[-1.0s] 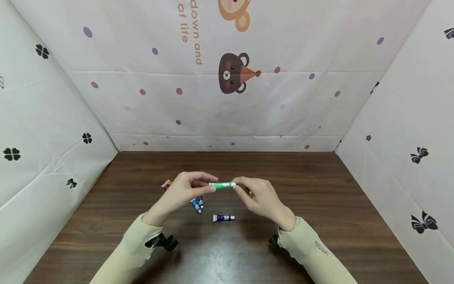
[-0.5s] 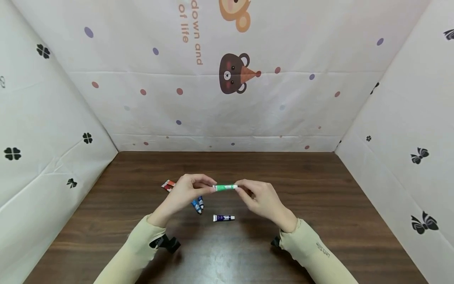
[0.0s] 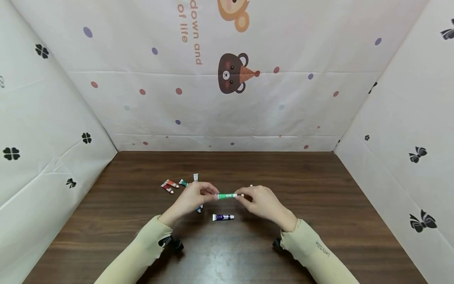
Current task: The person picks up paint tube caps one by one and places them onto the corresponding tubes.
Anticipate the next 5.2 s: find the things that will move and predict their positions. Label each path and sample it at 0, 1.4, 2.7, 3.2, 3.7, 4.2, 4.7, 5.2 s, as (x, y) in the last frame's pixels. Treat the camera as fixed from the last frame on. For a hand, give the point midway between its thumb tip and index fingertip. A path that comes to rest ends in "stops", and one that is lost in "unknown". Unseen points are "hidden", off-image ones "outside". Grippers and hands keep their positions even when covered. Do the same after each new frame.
green paint tube: (226, 196) (224, 207) stops
left hand: (219, 198) (218, 208) (213, 198) (198, 185) (195, 197) (196, 202) (196, 206) (196, 207)
right hand: (236, 199) (234, 211) (244, 194) (249, 188) (253, 189) (255, 188) (257, 186) (260, 183)

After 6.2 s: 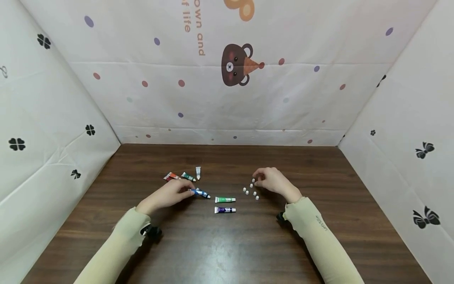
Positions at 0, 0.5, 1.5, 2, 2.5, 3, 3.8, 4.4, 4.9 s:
light blue paint tube: (199, 192) (196, 189) (198, 172) (206, 165) (218, 165) (218, 169) (220, 169) (222, 170) (223, 172)
small white cap: (253, 180) (254, 181) (256, 173) (245, 162) (232, 164) (230, 168) (232, 169) (233, 170) (234, 172)
left hand: (194, 195) (193, 191) (194, 175) (202, 167) (212, 167) (214, 171) (216, 171) (218, 171) (219, 173)
right hand: (256, 182) (256, 183) (257, 174) (246, 164) (234, 166) (232, 171) (233, 173) (234, 174) (236, 176)

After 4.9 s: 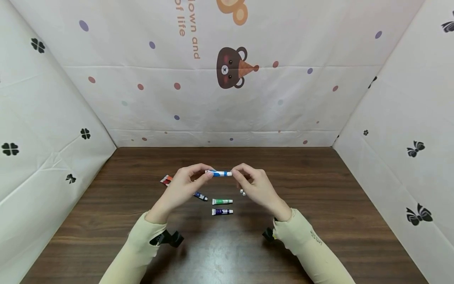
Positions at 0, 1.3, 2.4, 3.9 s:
left hand: (215, 175) (214, 184) (216, 185) (216, 178)

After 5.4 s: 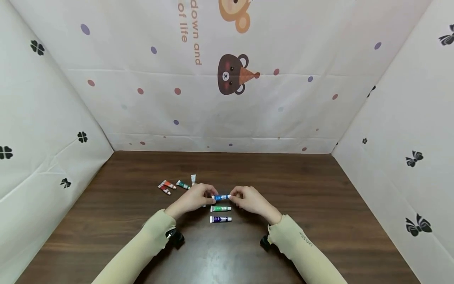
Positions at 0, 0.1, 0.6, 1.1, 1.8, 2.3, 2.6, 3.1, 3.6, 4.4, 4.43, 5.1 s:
dark blue paint tube: (199, 202) (199, 202) (199, 202) (199, 202) (199, 202) (199, 202) (199, 202) (199, 202) (198, 201) (198, 199) (198, 199) (200, 192)
left hand: (218, 201) (218, 201) (216, 199) (216, 199) (216, 199) (214, 194) (203, 182) (187, 176) (192, 196) (195, 201) (195, 201) (197, 195)
right hand: (231, 200) (231, 200) (230, 201) (231, 200) (231, 200) (231, 199) (234, 197) (245, 192) (247, 191) (248, 191) stops

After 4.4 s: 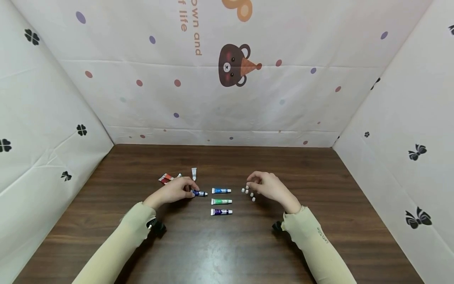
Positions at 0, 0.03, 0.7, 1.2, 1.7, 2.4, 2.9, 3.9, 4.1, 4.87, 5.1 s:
dark blue paint tube: (199, 193) (199, 193) (201, 186) (201, 160) (202, 145) (204, 146) (203, 148) (206, 150) (207, 150) (207, 153) (209, 156)
small white cap: (247, 187) (247, 187) (247, 187) (247, 187) (247, 187) (246, 186) (244, 186) (243, 187) (244, 189) (244, 184) (246, 174)
left hand: (196, 195) (196, 195) (198, 188) (197, 161) (195, 145) (198, 147) (197, 148) (199, 151) (200, 151) (200, 154) (203, 156)
right hand: (249, 185) (249, 185) (253, 185) (253, 183) (250, 184) (247, 187) (247, 185) (243, 187) (245, 187) (246, 184) (248, 174)

